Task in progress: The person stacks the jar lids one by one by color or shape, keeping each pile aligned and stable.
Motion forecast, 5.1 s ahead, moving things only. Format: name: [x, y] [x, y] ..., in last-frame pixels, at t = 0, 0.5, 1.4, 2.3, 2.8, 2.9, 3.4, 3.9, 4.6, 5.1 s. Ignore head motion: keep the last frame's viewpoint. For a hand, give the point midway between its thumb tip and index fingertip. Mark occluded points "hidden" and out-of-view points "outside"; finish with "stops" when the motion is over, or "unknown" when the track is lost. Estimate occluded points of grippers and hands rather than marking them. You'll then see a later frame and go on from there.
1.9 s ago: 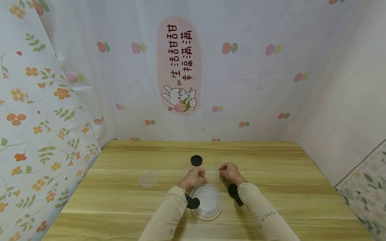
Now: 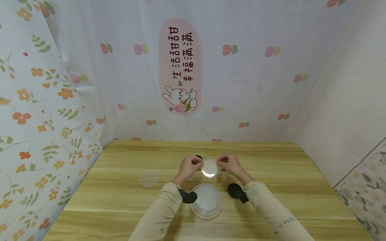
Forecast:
large clear plastic lid: [210, 168] [207, 173] [206, 189] [206, 195] stops
left hand: [205, 164] [202, 171] [201, 185] [203, 189] [203, 189] [203, 189] [204, 189] [202, 185] [188, 176] [169, 178]
right hand: [219, 163] [217, 171] [213, 184] [214, 189] [214, 190] [214, 190] [214, 189] [215, 188] [206, 178] [188, 172]

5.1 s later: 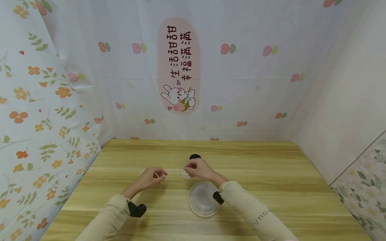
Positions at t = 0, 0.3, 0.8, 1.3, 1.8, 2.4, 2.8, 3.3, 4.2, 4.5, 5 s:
medium clear plastic lid: [148, 177] [148, 177] [148, 177] [147, 177] [148, 177] [149, 178] [150, 179] [151, 181] [161, 167] [168, 161] [181, 162]
left hand: [168, 176] [158, 172] [145, 171] [140, 175] [141, 178] [142, 180] [143, 180] [144, 180] [155, 165] [162, 161] [176, 160]
right hand: [187, 171] [178, 170] [168, 173] [160, 178] [155, 177] [158, 179] [160, 179] [160, 180] [170, 161] [176, 157] [190, 156]

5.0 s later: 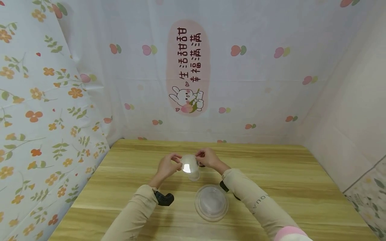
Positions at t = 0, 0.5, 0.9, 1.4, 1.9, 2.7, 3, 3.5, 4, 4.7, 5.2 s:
medium clear plastic lid: [189, 164] [198, 170] [203, 177] [207, 186] [211, 192] [212, 195] stops
left hand: [183, 162] [193, 166] [197, 172] [201, 181] [205, 187] [208, 191] [209, 190] [209, 189] [204, 183] [197, 171] [191, 173]
right hand: [197, 158] [207, 165] [210, 170] [215, 179] [219, 187] [221, 191] [221, 191] [222, 190] [219, 183] [205, 171] [203, 172]

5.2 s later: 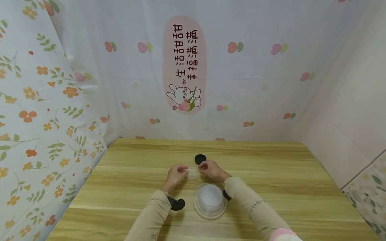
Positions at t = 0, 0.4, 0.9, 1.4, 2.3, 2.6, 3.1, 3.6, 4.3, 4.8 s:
small clear plastic lid: [192, 173] [193, 173] [195, 174] [195, 175] [202, 169] [207, 171] [209, 178] [211, 184] [211, 191] [211, 192]
left hand: [189, 171] [189, 173] [191, 175] [191, 176] [199, 168] [204, 169] [207, 175] [208, 180] [208, 186] [207, 188]
right hand: [201, 171] [201, 172] [204, 174] [203, 174] [209, 166] [214, 167] [217, 173] [219, 180] [217, 186] [217, 189]

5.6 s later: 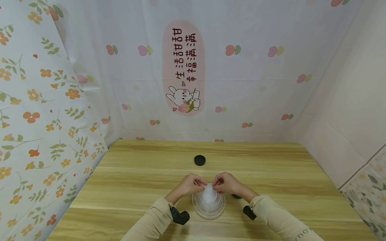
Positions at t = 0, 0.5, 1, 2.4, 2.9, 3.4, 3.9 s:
small black lid: [200, 160] [200, 160] [200, 160] [199, 160] [200, 160] [200, 165] [200, 170]
left hand: [207, 188] [206, 186] [203, 174] [198, 163] [199, 164] [198, 166] [198, 171]
right hand: [215, 189] [215, 187] [216, 174] [208, 162] [207, 161] [207, 165] [206, 169]

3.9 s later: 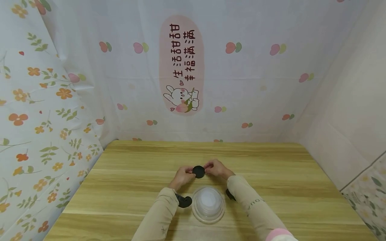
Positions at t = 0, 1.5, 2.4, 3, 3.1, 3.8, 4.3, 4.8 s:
small black lid: [198, 171] [213, 165] [233, 179] [238, 188] [238, 188] [238, 192] stops
left hand: [197, 172] [211, 164] [230, 176] [235, 184] [235, 185] [235, 189] stops
right hand: [205, 170] [220, 162] [241, 175] [245, 184] [245, 185] [245, 189] stops

